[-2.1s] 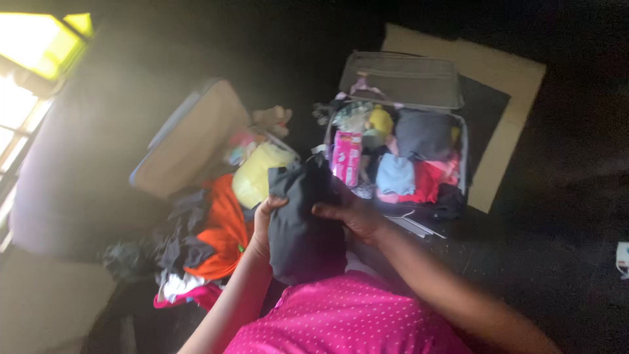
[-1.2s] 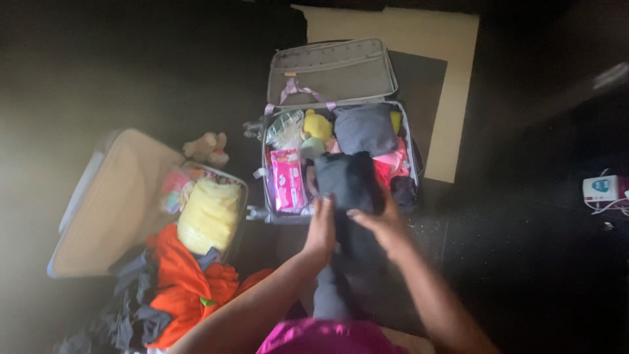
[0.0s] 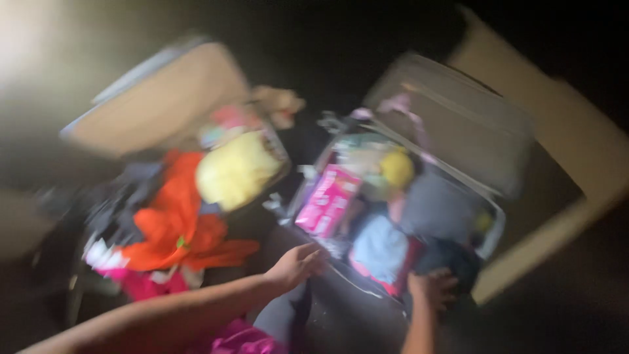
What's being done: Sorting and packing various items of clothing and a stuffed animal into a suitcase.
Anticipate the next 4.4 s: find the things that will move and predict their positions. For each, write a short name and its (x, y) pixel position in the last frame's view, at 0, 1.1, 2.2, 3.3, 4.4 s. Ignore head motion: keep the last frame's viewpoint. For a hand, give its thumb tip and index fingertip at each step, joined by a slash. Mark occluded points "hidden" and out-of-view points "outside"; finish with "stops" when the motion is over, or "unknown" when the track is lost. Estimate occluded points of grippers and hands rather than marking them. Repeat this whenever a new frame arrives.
dark navy folded garment: (447, 267) hidden (439, 294) stops
black garment with white stripes: (126, 202) (140, 211) (91, 278) (218, 312) (195, 303)
left hand: (319, 253)/(327, 256) (119, 250)/(120, 239) outside (44, 338)/(71, 326) outside
right hand: (411, 269)/(451, 269) (187, 253)/(199, 237) (77, 263)/(86, 249) (197, 325)/(205, 309) (253, 350)/(252, 340)

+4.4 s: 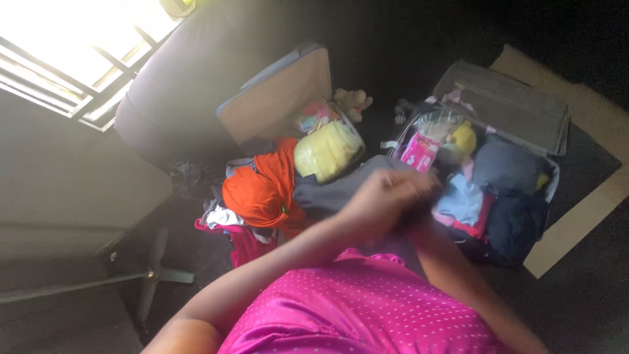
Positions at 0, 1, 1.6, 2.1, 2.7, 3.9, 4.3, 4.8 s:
black garment with white stripes: (359, 192) (348, 182) (361, 179) (347, 184) (371, 185) (348, 180) (393, 163) (350, 185)
left hand: (428, 181)/(430, 203) (341, 192)/(316, 167) (361, 179)/(365, 160) (302, 149)/(308, 141) (334, 171)/(362, 179) (317, 176)/(319, 144) (358, 248)/(358, 245) (327, 184)/(342, 180)
right hand: (415, 210)/(408, 210) (381, 161)/(370, 150) (368, 171)/(366, 147) (396, 163)/(391, 154) (384, 148)/(367, 148) (379, 163)/(365, 163) (411, 116)/(413, 97) (409, 121)/(415, 116)

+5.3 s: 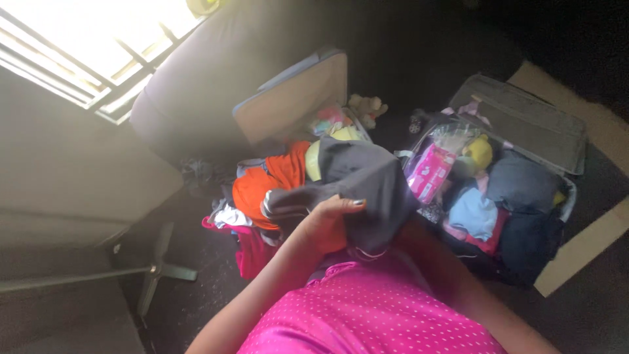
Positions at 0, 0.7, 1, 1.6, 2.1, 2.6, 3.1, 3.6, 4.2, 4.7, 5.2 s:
black garment with white stripes: (359, 195) (415, 180) (418, 184) (326, 200) (391, 206) (373, 206) (413, 158) (390, 209) (362, 198) (410, 177) (385, 173)
left hand: (356, 200)/(375, 190) (330, 216)/(321, 214) (291, 181)/(284, 176) (221, 151)/(222, 139) (356, 243)/(370, 208) (340, 164)/(375, 176) (366, 208)/(356, 182) (365, 212)/(378, 219) (334, 189)/(356, 173) (333, 179)/(346, 188) (371, 193)/(367, 167)
right hand: (373, 199)/(362, 184) (494, 135)/(503, 113) (537, 135)/(576, 136) (420, 256)/(419, 251) (427, 135)/(439, 114) (389, 238)/(394, 200) (420, 170)/(430, 153) (410, 152)/(448, 116) (409, 205)/(369, 197) (422, 170)/(419, 163) (417, 189)/(409, 186)

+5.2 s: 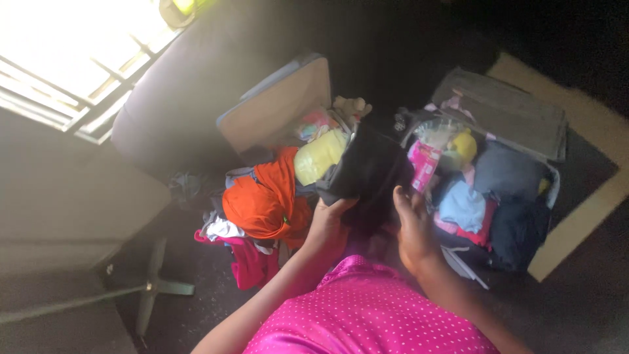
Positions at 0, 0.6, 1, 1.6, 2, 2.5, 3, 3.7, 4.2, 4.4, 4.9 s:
black garment with white stripes: (369, 177) (460, 213) (488, 220) (496, 221) stops
bright pink garment: (252, 264) (252, 264) (252, 264) (252, 264) (252, 264) (252, 264) (235, 275) (220, 233) (90, 185) (158, 163) (328, 211)
left hand: (355, 198)/(350, 172) (395, 216)/(398, 217) (411, 197)/(412, 200) (407, 197)/(411, 192) (324, 197)/(324, 196) (246, 239)/(242, 244) (247, 260)/(236, 262) (191, 215)/(199, 215) (70, 176)/(87, 154) (186, 180)/(205, 167) (299, 218)/(306, 205)
right hand: (401, 190)/(393, 187) (480, 209)/(490, 214) (511, 212)/(529, 209) (458, 212)/(471, 205) (386, 201)/(386, 194) (342, 192)/(341, 186) (391, 215)/(383, 206) (344, 219)/(344, 211) (325, 203)/(323, 204) (299, 179)/(294, 167) (380, 207)/(373, 202)

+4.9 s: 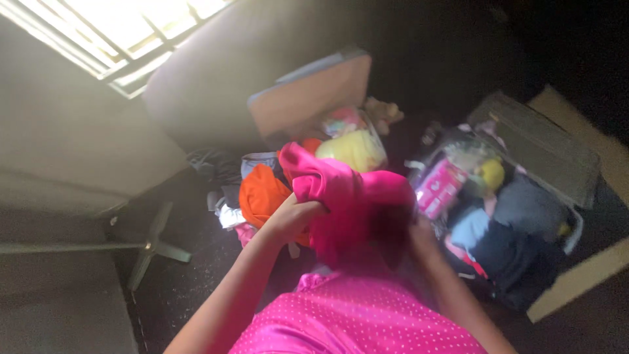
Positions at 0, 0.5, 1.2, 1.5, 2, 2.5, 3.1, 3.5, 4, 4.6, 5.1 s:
bright pink garment: (349, 206) (394, 210) (411, 226) (376, 239) (359, 216) (357, 249) (360, 227) (417, 199) (404, 172) (368, 178) (397, 217)
left hand: (322, 208)/(332, 197) (365, 172)/(386, 182) (348, 182)/(343, 155) (332, 255)/(343, 231) (290, 184)/(290, 170) (332, 205)/(341, 199) (361, 214)/(375, 209) (313, 162)/(332, 163) (343, 184)/(377, 178) (332, 186)/(337, 164) (359, 199)/(388, 193)
right hand: (400, 213)/(393, 207) (444, 213)/(431, 194) (463, 212)/(496, 189) (435, 289)/(426, 267) (429, 230)/(432, 213) (355, 215)/(370, 175) (378, 269)/(370, 237) (428, 195)/(431, 178) (434, 180)/(423, 158) (458, 202)/(492, 175) (440, 234)/(408, 210)

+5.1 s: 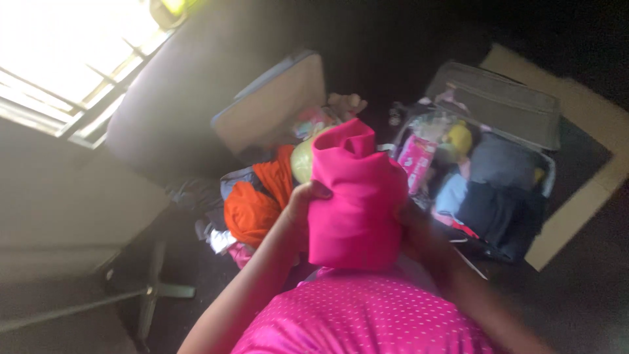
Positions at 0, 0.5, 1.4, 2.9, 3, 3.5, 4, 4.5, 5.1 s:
bright pink garment: (356, 199) (461, 166) (485, 140) (426, 139) hidden hidden hidden hidden hidden
dark gray garment: (195, 199) (195, 199) (195, 199) (195, 199) (195, 199) (195, 199) (197, 201) (188, 200) (136, 177)
left hand: (322, 191)/(350, 179) (370, 177)/(373, 173) (456, 161)/(452, 162) (302, 204)/(298, 201) (281, 219)/(274, 217) (263, 232)/(242, 243) (224, 218)/(221, 218) (200, 208)/(192, 200) (74, 181)/(58, 160)
right hand: (402, 205)/(373, 190) (473, 173)/(464, 166) (472, 149)/(500, 144) (343, 163)/(343, 159) (320, 176)/(319, 171) (288, 209)/(289, 207) (302, 213)/(302, 210) (319, 205)/(318, 201) (270, 197)/(272, 202)

